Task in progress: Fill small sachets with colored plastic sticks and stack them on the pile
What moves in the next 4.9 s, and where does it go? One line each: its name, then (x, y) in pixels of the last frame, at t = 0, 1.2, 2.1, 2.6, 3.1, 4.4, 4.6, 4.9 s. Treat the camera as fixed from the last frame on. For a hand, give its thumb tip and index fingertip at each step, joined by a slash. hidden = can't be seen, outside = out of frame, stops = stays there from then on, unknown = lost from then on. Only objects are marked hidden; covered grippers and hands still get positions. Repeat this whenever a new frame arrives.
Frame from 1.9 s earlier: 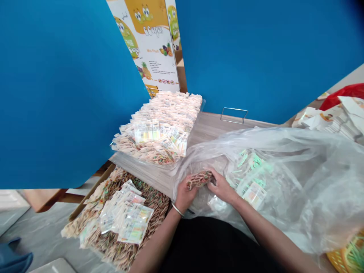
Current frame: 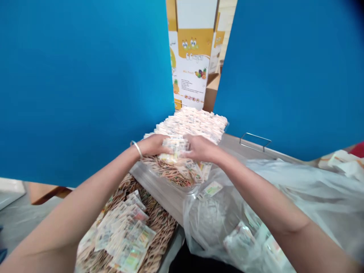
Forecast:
sachet with yellow-green sticks: (212, 190) (248, 181) (205, 155) (200, 160) (203, 160) hidden hidden hidden
left hand: (174, 151)/(173, 144) (187, 153)/(193, 138) (196, 159)/(196, 155) (191, 158)/(198, 155) (199, 159)/(194, 162) (186, 150)/(189, 137) (175, 152)/(181, 137) (177, 151)/(181, 138)

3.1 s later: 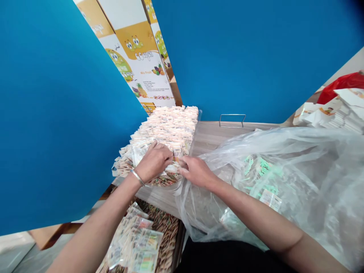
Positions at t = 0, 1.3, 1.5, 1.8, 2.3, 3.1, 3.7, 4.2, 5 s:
sachet with orange sticks: (270, 201) (270, 201) (270, 201) (270, 201) (270, 201) (284, 205) (203, 188) (155, 154) hidden
left hand: (173, 160)/(170, 164) (157, 156)/(157, 142) (151, 160)/(153, 144) (155, 158)/(156, 144) unknown
right hand: (179, 170)/(179, 167) (181, 171)/(180, 167) (171, 172)/(173, 172) (171, 169)/(173, 168) (255, 212)/(251, 211) (299, 209)/(293, 208) (205, 185)/(206, 190) (153, 148)/(153, 154) (173, 154)/(166, 146)

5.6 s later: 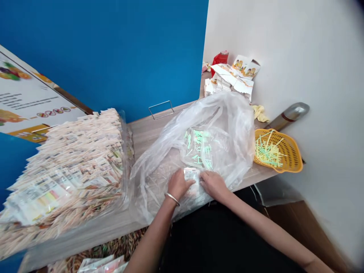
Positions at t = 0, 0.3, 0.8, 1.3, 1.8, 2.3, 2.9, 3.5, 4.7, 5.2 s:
small stack of sachets: (192, 182) (192, 182) (156, 184) (193, 151) (226, 147) (248, 150) (274, 153) (274, 153) hidden hidden
large clear plastic bag: (196, 152) (196, 152) (196, 152) (196, 152) (196, 152) (196, 152) (196, 152) (212, 160) (188, 157) (188, 157)
left hand: (192, 181)/(186, 175) (193, 182)/(187, 174) (155, 184)/(153, 174) (194, 152)/(189, 145) (236, 154)/(223, 142) (240, 185)/(248, 176) (164, 199)/(168, 187) (180, 174)/(181, 167) (99, 202)/(91, 193) (89, 203)/(74, 196)
right hand: (202, 183)/(202, 180) (203, 181)/(201, 180) (165, 177)/(162, 159) (193, 155)/(192, 151) (227, 151)/(223, 145) unknown

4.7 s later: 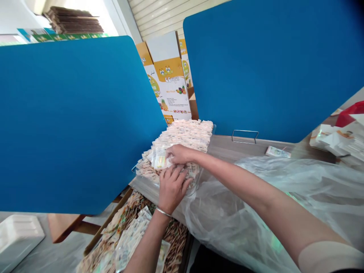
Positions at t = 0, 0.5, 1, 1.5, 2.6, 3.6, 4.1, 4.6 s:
large clear plastic bag: (273, 216) (273, 216) (273, 216) (273, 216) (273, 216) (273, 216) (273, 216) (298, 198)
left hand: (189, 179)/(188, 170) (184, 175)/(181, 165) (176, 172)/(178, 164) (175, 171)/(177, 165) (157, 162)/(150, 153) (160, 176)/(158, 171) (187, 207)/(185, 199) (228, 200)/(224, 193)
right hand: (174, 159)/(169, 159) (186, 173)/(186, 170) (189, 183)/(185, 181) (183, 177)/(176, 182) (188, 174)/(191, 175) (161, 165)/(163, 169) (215, 131)/(208, 129) (355, 159)/(345, 157)

